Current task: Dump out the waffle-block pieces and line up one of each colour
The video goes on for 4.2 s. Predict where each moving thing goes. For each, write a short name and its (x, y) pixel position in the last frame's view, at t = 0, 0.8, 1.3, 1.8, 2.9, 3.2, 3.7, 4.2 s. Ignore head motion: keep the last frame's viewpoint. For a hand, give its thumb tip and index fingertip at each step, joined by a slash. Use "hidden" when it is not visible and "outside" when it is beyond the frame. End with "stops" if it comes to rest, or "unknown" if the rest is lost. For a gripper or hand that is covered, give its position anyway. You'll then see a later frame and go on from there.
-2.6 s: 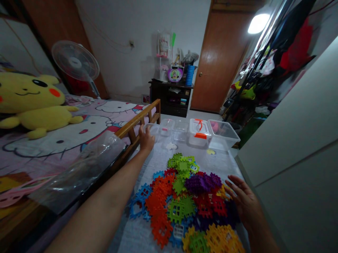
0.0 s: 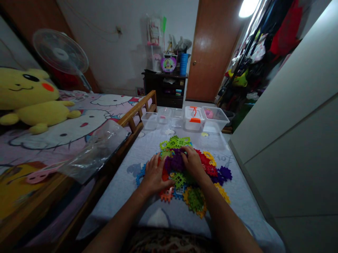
left hand: (173, 182)/(167, 156) (175, 164)/(176, 146) (170, 159)/(169, 144) (183, 150)/(180, 136) (186, 212)/(195, 181) (187, 199)/(194, 176) (185, 191)/(190, 169) (163, 183)/(163, 157)
right hand: (182, 153)/(179, 148) (183, 165)/(180, 146) (199, 155)/(198, 150) (189, 147)/(193, 141) (205, 183)/(205, 156) (200, 172)/(196, 152) (191, 161)/(187, 149) (190, 165)/(187, 152)

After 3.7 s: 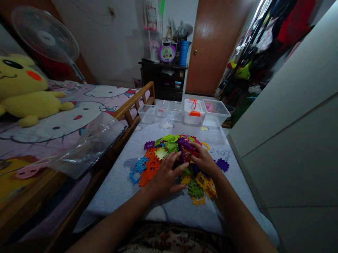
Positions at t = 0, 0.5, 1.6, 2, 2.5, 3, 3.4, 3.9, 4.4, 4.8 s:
left hand: (183, 186)/(188, 164) (161, 178)/(161, 151) (163, 167)/(170, 150) (167, 165)/(176, 149) (172, 161)/(179, 148) (167, 150)/(167, 139) (167, 158)/(173, 150) (164, 150)/(168, 143) (170, 136)/(168, 134) (167, 129)/(169, 132)
right hand: (190, 156)/(185, 144) (189, 160)/(186, 147) (193, 189)/(194, 162) (196, 179)/(193, 157) (193, 166)/(191, 157) (186, 150)/(184, 144) (192, 149)/(188, 146) (184, 134)/(189, 130) (181, 139)/(180, 129) (168, 148)/(160, 140)

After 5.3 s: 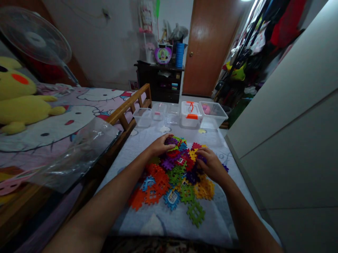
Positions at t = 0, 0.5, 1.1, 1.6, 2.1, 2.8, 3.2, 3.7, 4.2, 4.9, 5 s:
left hand: (176, 147)/(175, 137) (174, 137)/(172, 138) (171, 155)/(171, 145) (165, 200)/(173, 177) (155, 182)/(165, 165) (149, 184)/(144, 162) (150, 173)/(147, 156) (143, 167)/(140, 155) (149, 153)/(149, 146) (148, 148)/(149, 145) (146, 149)/(147, 146)
right hand: (197, 158)/(193, 155) (188, 152)/(188, 146) (187, 142)/(184, 141) (164, 138)/(169, 138) (185, 154)/(182, 152) unknown

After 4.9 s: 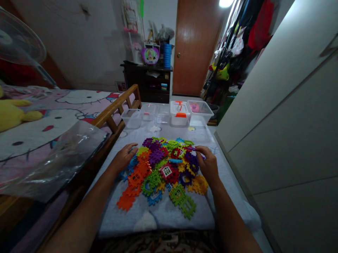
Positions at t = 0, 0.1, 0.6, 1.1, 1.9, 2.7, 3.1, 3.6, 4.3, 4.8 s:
left hand: (138, 148)/(140, 145) (136, 149)/(137, 147) (138, 152)/(138, 150) (139, 153)/(138, 151) (139, 153)/(138, 151) (158, 164)/(161, 152) (168, 162)/(174, 146) (170, 157)/(174, 146) (158, 145)/(160, 144) (164, 164)/(164, 149)
right hand: (197, 153)/(193, 151) (202, 152)/(199, 151) (202, 160)/(198, 156) (197, 157)/(198, 151) (185, 158)/(184, 154) (195, 163)/(192, 155) (193, 164)/(189, 155) (191, 161)/(188, 153) (182, 156)/(177, 154) (177, 153)/(173, 150)

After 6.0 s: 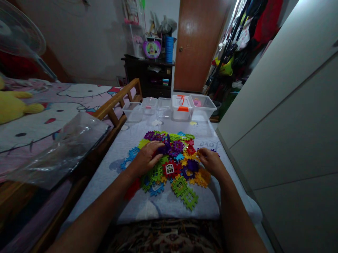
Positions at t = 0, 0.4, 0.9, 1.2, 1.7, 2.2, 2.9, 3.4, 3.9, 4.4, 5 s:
left hand: (161, 154)/(164, 146) (142, 150)/(140, 146) (143, 152)/(142, 146) (141, 149)/(140, 143) (184, 198)/(190, 180) (193, 210)/(195, 195) (189, 175)/(190, 167) (184, 179)/(186, 166) (150, 191)/(155, 171) (157, 141)/(156, 134) (167, 137)/(166, 137)
right hand: (200, 157)/(195, 155) (203, 153)/(200, 152) (193, 166)/(191, 156) (193, 167)/(191, 153) (199, 164)/(196, 156) (198, 164)/(195, 155) (197, 164)/(194, 154) (197, 163)/(195, 154) (196, 166)/(192, 156) (186, 138)/(185, 135) (169, 137)/(170, 140)

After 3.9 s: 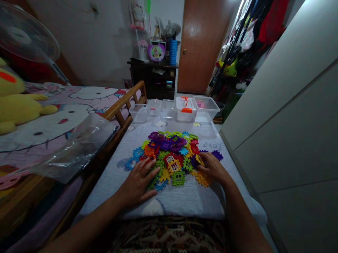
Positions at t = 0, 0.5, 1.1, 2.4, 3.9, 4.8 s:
left hand: (155, 189)/(160, 169) (161, 141)/(161, 134) (171, 137)/(170, 138) (144, 145)/(143, 142) stops
right hand: (199, 166)/(196, 156) (190, 138)/(189, 136) (174, 137)/(174, 140) (205, 160)/(207, 152) (205, 150)/(210, 147) (207, 172)/(208, 166)

